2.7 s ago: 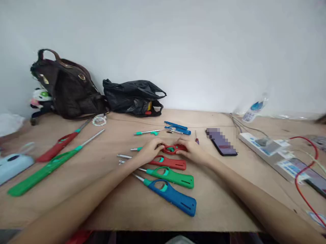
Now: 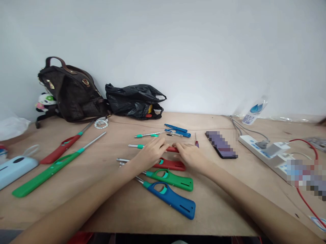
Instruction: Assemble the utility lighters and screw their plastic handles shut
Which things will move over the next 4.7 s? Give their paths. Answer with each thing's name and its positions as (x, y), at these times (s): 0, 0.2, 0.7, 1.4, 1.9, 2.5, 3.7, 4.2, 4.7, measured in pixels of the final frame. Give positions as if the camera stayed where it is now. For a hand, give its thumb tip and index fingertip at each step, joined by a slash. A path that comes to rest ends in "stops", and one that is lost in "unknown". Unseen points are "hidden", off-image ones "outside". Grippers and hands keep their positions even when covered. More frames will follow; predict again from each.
red utility lighter: (169, 148) (175, 155) (182, 145) (175, 153) (174, 152) (181, 145) (168, 143) (161, 151) (161, 154)
left hand: (163, 149)/(169, 149) (171, 154)/(174, 155) (160, 145)/(161, 137) (167, 152)/(165, 155) (166, 151)/(164, 156) (156, 142)/(155, 141) (158, 141)/(160, 140) (174, 151)/(178, 152) (174, 156)/(176, 156)
right hand: (176, 153)/(176, 151) (175, 155)/(175, 156) (185, 146)/(183, 148) (180, 150)/(178, 156) (178, 151)/(177, 156) (183, 146)/(184, 149) (181, 150)/(182, 147) (179, 155)/(180, 152) (211, 154)/(208, 157)

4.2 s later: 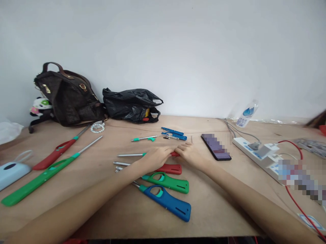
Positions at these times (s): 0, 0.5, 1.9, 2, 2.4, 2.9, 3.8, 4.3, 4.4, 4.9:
small purple-handled screwdriver: (192, 140) (192, 140) (192, 140) (192, 140) (192, 140) (192, 140) (192, 140) (189, 147) (189, 148) (186, 144)
left hand: (170, 154)/(174, 155) (171, 159)/(172, 159) (170, 162)/(174, 157) stops
right hand: (175, 158)/(177, 156) (207, 157)/(204, 160) (189, 158)/(187, 160) (188, 161)/(186, 162) (183, 160)/(182, 164) (179, 154)/(178, 156) (177, 156)/(175, 159) (189, 150)/(183, 146) (191, 149)/(185, 147) (192, 141)/(190, 140)

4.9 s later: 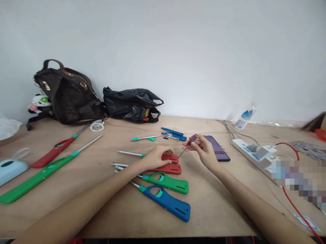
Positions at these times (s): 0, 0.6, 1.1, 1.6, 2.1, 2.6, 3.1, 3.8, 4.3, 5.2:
small purple-handled screwdriver: (188, 143) (188, 144) (181, 144) (179, 144) (179, 143) (183, 146) (181, 144) stops
right hand: (192, 142)/(191, 141) (191, 143)/(189, 142) (175, 138)/(181, 140) (173, 141)/(175, 142) (175, 139)/(172, 141) (178, 139)/(174, 140) (177, 140)/(176, 140) (177, 140)/(178, 142) (175, 142)/(178, 142) (177, 142)/(169, 143)

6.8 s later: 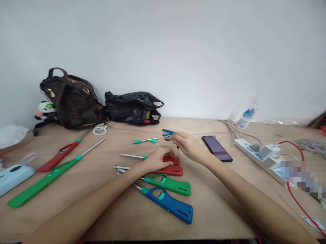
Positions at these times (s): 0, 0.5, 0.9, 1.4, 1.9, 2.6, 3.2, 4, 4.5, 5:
small purple-handled screwdriver: (178, 146) (179, 145) (178, 145) (178, 145) (176, 147) (192, 129) hidden hidden hidden hidden
blue handle half-shell: (170, 132) (170, 132) (170, 132) (170, 132) (170, 132) (170, 132) (170, 132) (173, 132) (173, 127) (173, 152)
left hand: (174, 164)/(176, 160) (175, 164)/(176, 160) (174, 164)/(177, 160) (173, 164)/(175, 160) (174, 165)/(177, 160) (173, 165)/(175, 160) (172, 164)/(175, 160) (172, 164)/(175, 161) (173, 165)/(175, 161) (165, 148)/(166, 151)
right hand: (174, 142)/(170, 144) (176, 138)/(174, 139) (175, 142)/(174, 142) (176, 139)/(172, 137) (172, 147)/(173, 146) (188, 127)/(191, 128) (189, 140)/(185, 142) (183, 137)/(182, 138) (182, 130)/(181, 132) (180, 140)/(178, 142)

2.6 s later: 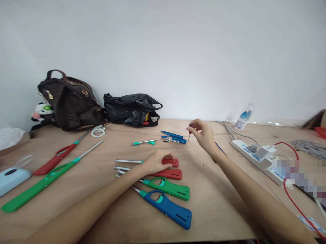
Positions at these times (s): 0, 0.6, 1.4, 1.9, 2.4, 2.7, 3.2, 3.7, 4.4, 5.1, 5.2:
small purple-handled screwdriver: (191, 131) hidden hidden hidden hidden (194, 145) stops
blue handle half-shell: (172, 134) (172, 134) (171, 134) (171, 129) (171, 154) (166, 154) stops
metal lighter nozzle with wired igniter: (148, 142) (148, 142) (148, 142) (148, 142) (148, 142) (148, 141) (149, 138) (150, 147) (149, 152) stops
left hand: (171, 167)/(174, 161) (171, 166)/(174, 162) (171, 165)/(173, 163) (171, 166)/(173, 163) (164, 150)/(165, 153) (148, 141)/(150, 142) (151, 140)/(151, 141) (153, 146)/(152, 148) (153, 151)/(153, 154) stops
right hand: (186, 129)/(189, 129) (188, 141)/(183, 143) (182, 138)/(181, 140) (181, 131)/(179, 133) (178, 142)/(177, 143) (173, 141)/(173, 140) (175, 137)/(173, 138) (177, 145)/(177, 145) (177, 150)/(173, 149) (175, 153)/(173, 155) (175, 153)/(173, 155)

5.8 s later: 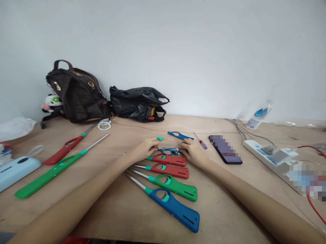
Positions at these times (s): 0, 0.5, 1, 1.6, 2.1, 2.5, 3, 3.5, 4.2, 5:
left hand: (157, 148)/(157, 151) (156, 148)/(157, 152) (160, 148)/(160, 149) (165, 147)/(166, 150) (165, 147)/(168, 149) (164, 148)/(168, 149) (164, 147)/(166, 151) (161, 146)/(166, 149) (161, 147)/(165, 151) (161, 149)/(166, 153)
right hand: (181, 150)/(179, 152) (181, 149)/(180, 152) (179, 148)/(178, 151) (177, 147)/(174, 150) (177, 148)/(173, 148) (176, 148)/(170, 150) (176, 150)/(174, 152) (181, 152)/(177, 154) stops

